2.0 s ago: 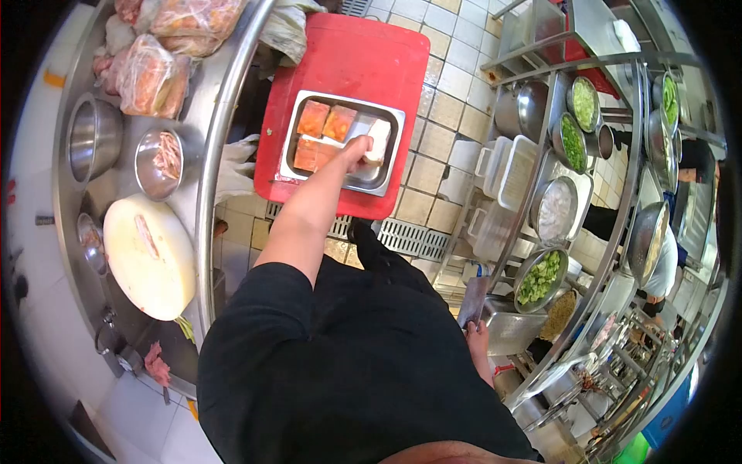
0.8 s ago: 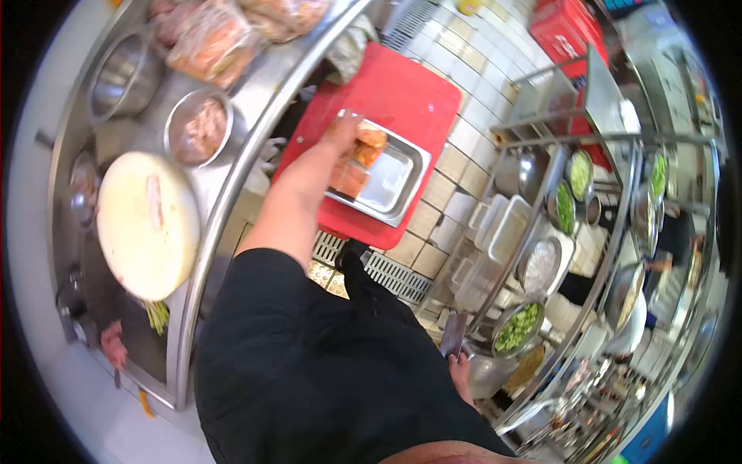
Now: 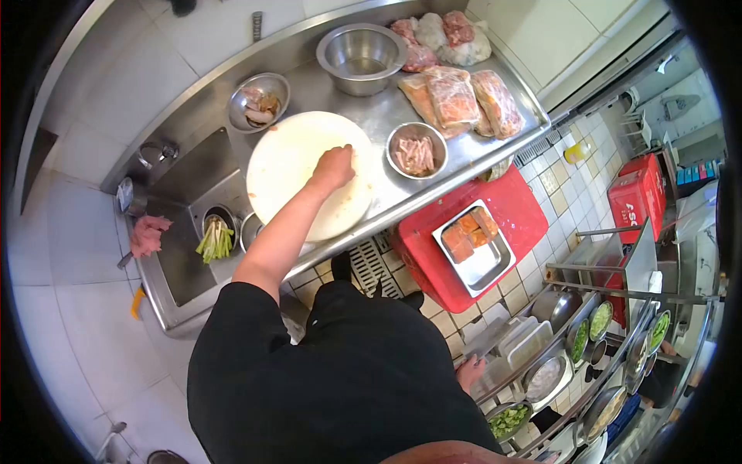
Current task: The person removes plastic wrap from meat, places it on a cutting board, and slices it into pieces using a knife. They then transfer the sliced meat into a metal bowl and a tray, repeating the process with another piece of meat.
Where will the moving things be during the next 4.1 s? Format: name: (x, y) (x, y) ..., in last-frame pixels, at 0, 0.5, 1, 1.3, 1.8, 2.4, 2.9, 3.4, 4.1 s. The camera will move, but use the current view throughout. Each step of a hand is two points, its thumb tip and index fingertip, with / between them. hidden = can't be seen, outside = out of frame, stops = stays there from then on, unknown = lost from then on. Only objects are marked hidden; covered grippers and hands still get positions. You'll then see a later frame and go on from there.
steel cleaver: (488, 340) (469, 329) (473, 298) (488, 279) (499, 248) (395, 137) (277, 137) (269, 149) (330, 197)
thin pork trimming: (344, 157) (258, 107) stops
cured pork slab: (451, 99) (451, 99) (451, 99) (449, 100) (459, 96) (312, 165) (298, 177) (299, 180) (295, 174)
clear plastic wrap: (451, 96) (451, 96) (451, 96) (451, 98) (460, 94) (311, 163) (296, 174) stops
left hand: (348, 165)/(348, 153) (260, 92)/(248, 86) (421, 88)/(415, 96) (458, 89)/(451, 86) (459, 91)/(457, 90) (305, 171)/(305, 162) (313, 219)/(308, 189) stops
right hand: (474, 352)/(472, 356) (454, 347)/(451, 352) (460, 317)/(456, 322) (479, 300)/(474, 309) (495, 271)/(492, 280) (423, 160)/(420, 145) (293, 126)/(275, 120) (293, 146)/(274, 131) (382, 231)/(352, 197)

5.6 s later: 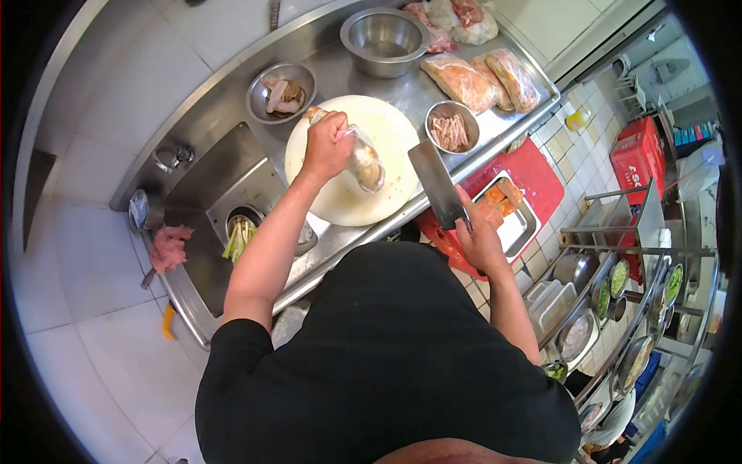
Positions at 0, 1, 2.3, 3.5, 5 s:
steel cleaver: (437, 183) (438, 174) (413, 164) (419, 157) (454, 187)
cured pork slab: (354, 153) (372, 141) (353, 174) (353, 174) (361, 106)
clear plastic wrap: (357, 153) (357, 146) (190, 132) (298, 345) hidden
left hand: (349, 132)/(335, 134) (337, 179)/(364, 155) (148, 137)/(145, 128) (270, 339)/(250, 346) (358, 107)/(361, 79)
right hand: (461, 221)/(461, 184) (467, 205)/(462, 169) (443, 188)/(434, 157) (447, 165)/(432, 148) (477, 208)/(471, 189)

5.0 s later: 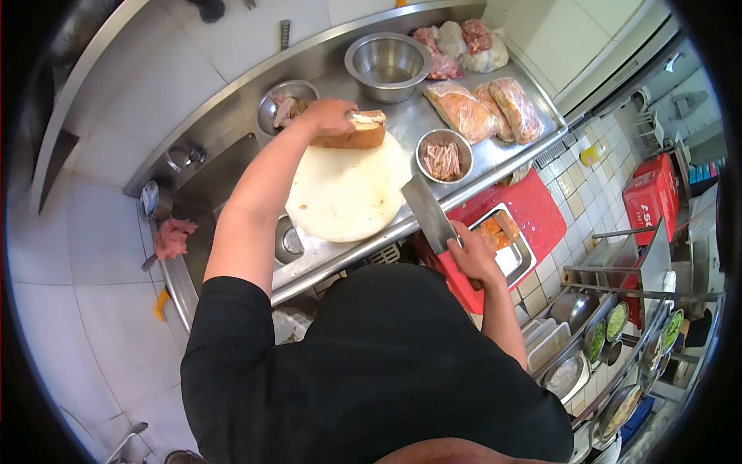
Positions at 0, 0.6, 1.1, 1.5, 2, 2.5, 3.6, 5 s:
steel cleaver: (429, 215) (432, 201) (372, 158) (370, 144) (358, 141) (365, 159) (377, 182) (465, 189)
cured pork slab: (350, 130) (342, 165) (343, 182) (357, 183) (353, 181) (352, 183) (354, 185) (343, 182)
left hand: (347, 131)/(355, 103) (336, 159)/(340, 158) (331, 163)/(297, 148) (353, 168)/(334, 146) (352, 169)/(333, 145) (351, 167)/(332, 146) (352, 167)/(332, 148) (303, 152)/(326, 117)
right hand: (449, 238)/(447, 218) (452, 227)/(451, 209) (401, 185)/(397, 175) (397, 172)/(395, 165) (383, 169)/(384, 165) (387, 177)/(391, 176) (399, 218)/(401, 213) (474, 218)/(474, 212)

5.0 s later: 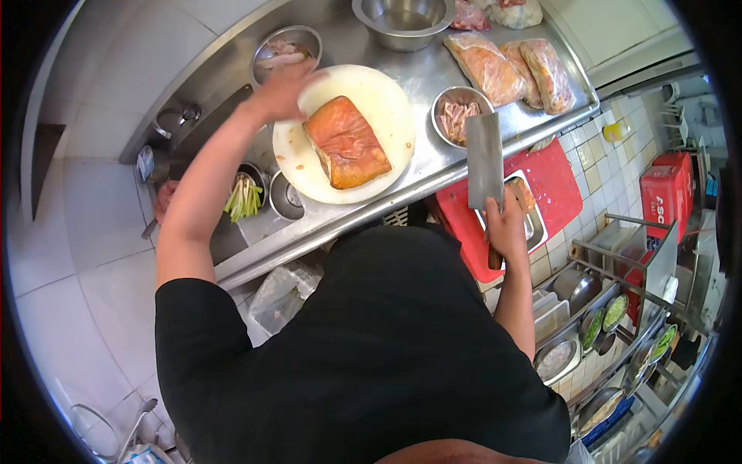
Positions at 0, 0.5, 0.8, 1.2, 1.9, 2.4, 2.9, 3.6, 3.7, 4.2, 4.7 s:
steel cleaver: (485, 162) (441, 171) (431, 164) (405, 135) (349, 86) (358, 100) (351, 88) (377, 123) (383, 131) (454, 104) (483, 144)
cured pork slab: (345, 143) (353, 149) (349, 142) (334, 123) (322, 121) (325, 119) (326, 121) (304, 102) (316, 115) (312, 150) (326, 154)
fatty pork end slice: hidden hidden hidden hidden hidden hidden hidden (398, 118) (398, 118) (398, 118) (326, 66)
left hand: (301, 109)/(327, 69) (318, 159)/(373, 120) (342, 181)/(343, 117) (338, 140)/(342, 100) (349, 123)/(330, 97) (349, 121)/(332, 93) (350, 123)/(337, 97) (319, 103)/(295, 79) (318, 134)/(308, 104) (360, 166)/(362, 133) (339, 65)/(331, 69)
right hand: (492, 197)/(492, 190) (464, 201)/(469, 195) (453, 194)/(459, 188) (427, 171)/(432, 164) (378, 130)/(381, 124) (391, 148)/(390, 138) (379, 129)/(379, 123) (401, 155)/(400, 144) (405, 155)/(402, 136) (462, 141)/(462, 121) (484, 177)/(483, 169)

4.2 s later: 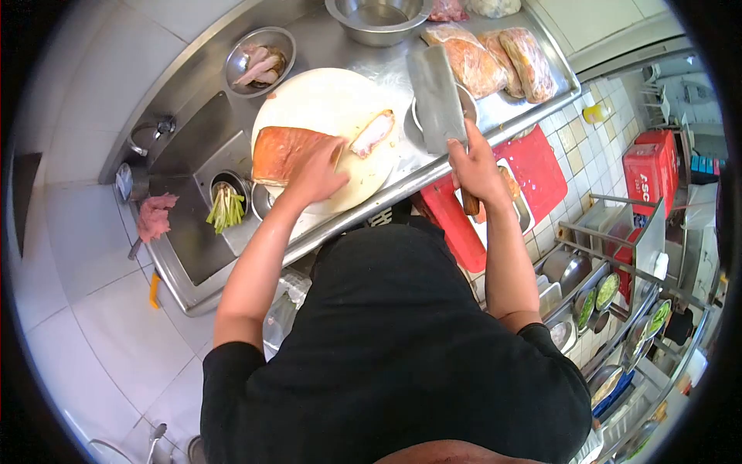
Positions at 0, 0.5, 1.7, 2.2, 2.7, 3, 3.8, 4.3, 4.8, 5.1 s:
steel cleaver: (437, 101) (468, 140) (355, 139) (320, 135) (317, 134) (318, 132) (318, 133) (314, 134) (308, 132) (302, 125)
cured pork slab: (292, 157) (307, 160) (327, 149) (334, 142) (336, 140) (338, 139) stops
fatty pork end slice: (372, 133) (302, 69) (255, 72) stops
left hand: (343, 170)/(342, 135) (314, 66)/(307, 71) (326, 187)/(305, 146) (326, 174)/(312, 123) (329, 173)/(312, 128) (330, 172)/(312, 127) (330, 172)/(310, 125) (331, 171)/(310, 129) (333, 175)/(311, 135) (335, 176)/(313, 134)
right hand: (447, 140)/(446, 118) (471, 173)/(470, 165) (388, 175)/(391, 161) (359, 173)/(359, 157) (359, 176)/(357, 158) (359, 177)/(357, 162) (357, 174)/(356, 159) (353, 175)/(352, 165) (347, 167)/(347, 155) (334, 149)/(335, 138)

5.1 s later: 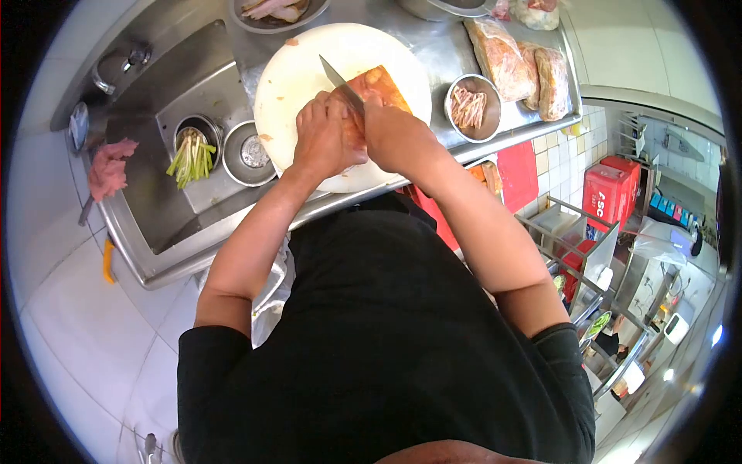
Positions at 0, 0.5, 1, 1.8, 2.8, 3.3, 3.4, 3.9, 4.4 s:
steel cleaver: (344, 88) (353, 102) (361, 105) (472, 160) (410, 147) (371, 138) (367, 136) (364, 130) (356, 118)
cured pork slab: (369, 104) (369, 107) (377, 115) (282, 82) stops
cured pork chunk: hidden hidden hidden (394, 123) (360, 134) (366, 128) stops
left hand: (358, 152)/(344, 98) (358, 147)/(342, 99) (365, 147)/(353, 109) (369, 130)/(405, 95) (353, 156)/(326, 111) (361, 155)/(350, 119) (358, 157)/(348, 117) (358, 154)/(350, 121) (359, 156)/(356, 123)
right hand: (380, 127)/(381, 114) (386, 148)/(389, 128) (388, 153)/(389, 140) (479, 202)/(485, 197) (436, 193)/(441, 181) (411, 189)/(410, 178) (409, 188)/(407, 177) (393, 195)/(407, 173) (393, 166)/(391, 150)

